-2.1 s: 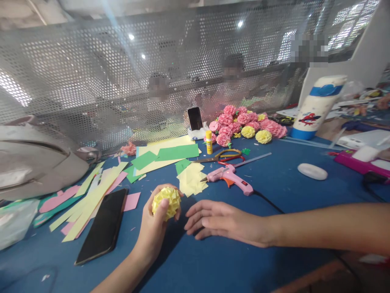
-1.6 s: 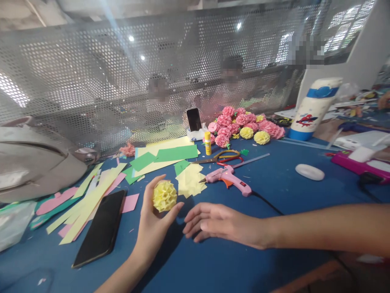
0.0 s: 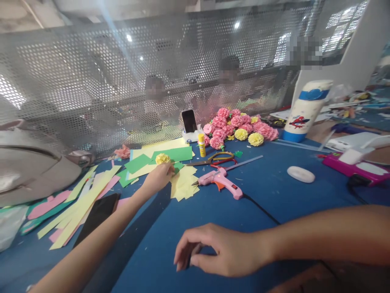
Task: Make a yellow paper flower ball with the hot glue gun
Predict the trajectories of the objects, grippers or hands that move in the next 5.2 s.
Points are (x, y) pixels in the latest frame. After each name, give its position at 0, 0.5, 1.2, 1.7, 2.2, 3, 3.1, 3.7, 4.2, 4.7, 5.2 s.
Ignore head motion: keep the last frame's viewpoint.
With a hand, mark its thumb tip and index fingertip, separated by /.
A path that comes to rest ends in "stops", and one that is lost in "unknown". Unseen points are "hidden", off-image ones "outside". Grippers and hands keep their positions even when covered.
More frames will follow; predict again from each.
small green paper square: (177, 168) (178, 169) (175, 194) (200, 229) (201, 229) (202, 227) (202, 228) (199, 228) (201, 227) stops
left hand: (176, 174)/(175, 169) (178, 175)/(178, 170) (174, 193)/(179, 193) (194, 224)/(195, 229) (193, 224)/(196, 226) (196, 227)/(193, 237) (197, 229)/(193, 240) (199, 229)/(194, 228) (193, 224)/(195, 229) stops
right hand: (197, 263)/(174, 267) (198, 273)/(175, 280) (196, 244)/(184, 250) (202, 222)/(204, 223) (203, 220)/(207, 223) (203, 220)/(211, 221) (203, 220)/(212, 222) (203, 222)/(205, 225) (204, 222)/(205, 224) (205, 216)/(207, 220) (204, 222)/(215, 224)

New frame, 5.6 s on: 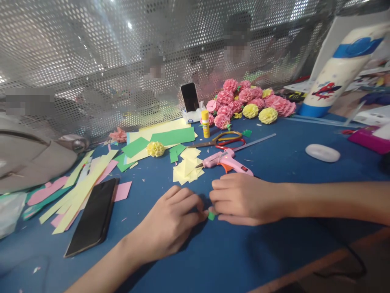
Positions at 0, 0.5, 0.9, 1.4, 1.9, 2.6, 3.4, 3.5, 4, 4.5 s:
left hand: (197, 217)/(209, 221) (210, 209)/(209, 212) (210, 218)/(212, 222) (206, 213)/(206, 211) (206, 211)/(210, 211) (203, 213)/(205, 198) (203, 215)/(210, 221) (203, 215)/(208, 222) (202, 216)/(210, 221) (203, 219)/(208, 221)
right hand: (220, 218)/(226, 213) (219, 206)/(220, 208) (220, 212)/(214, 215) (216, 212)/(212, 209) (215, 209)/(218, 211) (219, 211)/(221, 212) (214, 207)/(221, 210) (215, 208)/(222, 211) (214, 211)/(219, 212) (214, 209)/(227, 213)

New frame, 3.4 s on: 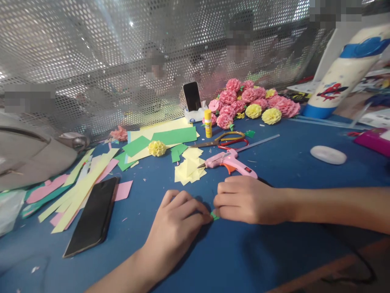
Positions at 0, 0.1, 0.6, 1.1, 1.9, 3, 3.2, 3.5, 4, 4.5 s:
small green paper square: (214, 216) (215, 215) (215, 215) (214, 216) (215, 216) (218, 209) (215, 207) stops
left hand: (208, 217)/(214, 223) (208, 217)/(212, 224) (207, 218)/(214, 223) (207, 222)/(212, 223) (213, 221)/(212, 218) (206, 216)/(216, 212) (210, 221)/(220, 214) stops
right hand: (219, 209)/(225, 212) (219, 210)/(226, 213) (219, 213)/(223, 214) (218, 211)/(232, 215) (220, 226)/(225, 212) (221, 205)/(227, 206) (219, 203)/(226, 204) (222, 205)/(227, 206) (221, 200)/(225, 201) (220, 206)/(225, 206)

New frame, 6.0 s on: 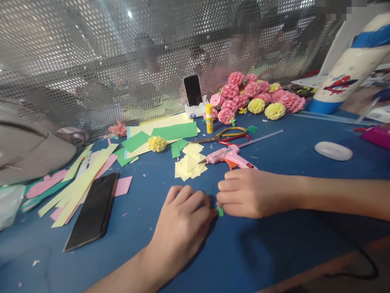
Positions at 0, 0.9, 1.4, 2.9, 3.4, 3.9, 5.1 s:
small green paper square: (220, 212) (215, 214) (214, 216) (214, 215) (215, 217) (218, 213) (212, 206)
left hand: (214, 210)/(213, 220) (223, 214)/(210, 215) (222, 222)/(222, 226) (204, 211)/(208, 217) (208, 223)/(213, 223) (213, 211)/(211, 217) (204, 207)/(203, 217)
right hand: (224, 205)/(234, 208) (226, 217)/(228, 215) (218, 214)/(223, 221) (219, 211)/(221, 213) (222, 215)/(224, 216) (219, 211)/(224, 208) (216, 208)/(220, 205)

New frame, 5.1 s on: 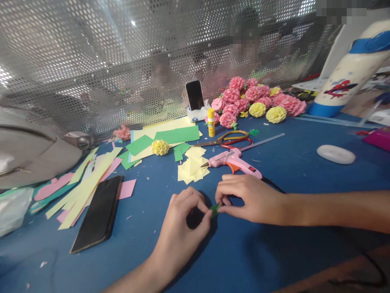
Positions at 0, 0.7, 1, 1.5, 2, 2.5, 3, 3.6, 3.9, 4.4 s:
left hand: (207, 210)/(207, 219) (206, 207)/(206, 212) (209, 208)/(210, 215) (208, 210)/(211, 216) (212, 211)/(212, 213) (212, 210)/(210, 215) (212, 212)/(212, 215) (211, 213)/(212, 216) stops
right hand: (219, 211)/(223, 208) (216, 211)/(221, 209) (215, 209)/(220, 208) (216, 209)/(216, 206) (216, 212)/(218, 209) (216, 214)/(216, 209) (216, 213)/(217, 211) (215, 214)/(216, 211) (216, 212)/(219, 213) (216, 211)/(219, 214)

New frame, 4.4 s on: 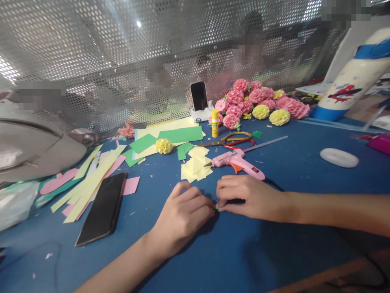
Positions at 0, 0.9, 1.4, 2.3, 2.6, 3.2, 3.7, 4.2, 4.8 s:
small green paper square: (216, 209) (215, 212) (216, 211) (215, 209) (216, 209) (217, 207) (218, 207) (218, 209) (212, 201)
left hand: (214, 210)/(218, 215) (212, 209)/(214, 214) (212, 207)/(214, 212) (211, 215)/(214, 216) (212, 207)/(213, 209) (212, 207)/(213, 210) (216, 220)/(218, 216) (209, 210)/(216, 208) (219, 215)/(211, 210)
right hand: (221, 208)/(224, 211) (218, 210)/(221, 212) (219, 211)/(226, 210) (224, 218)/(222, 212) (220, 211)/(221, 210) (219, 204)/(226, 207) (228, 217)/(235, 215) (220, 209)/(221, 206) (211, 207)/(219, 200)

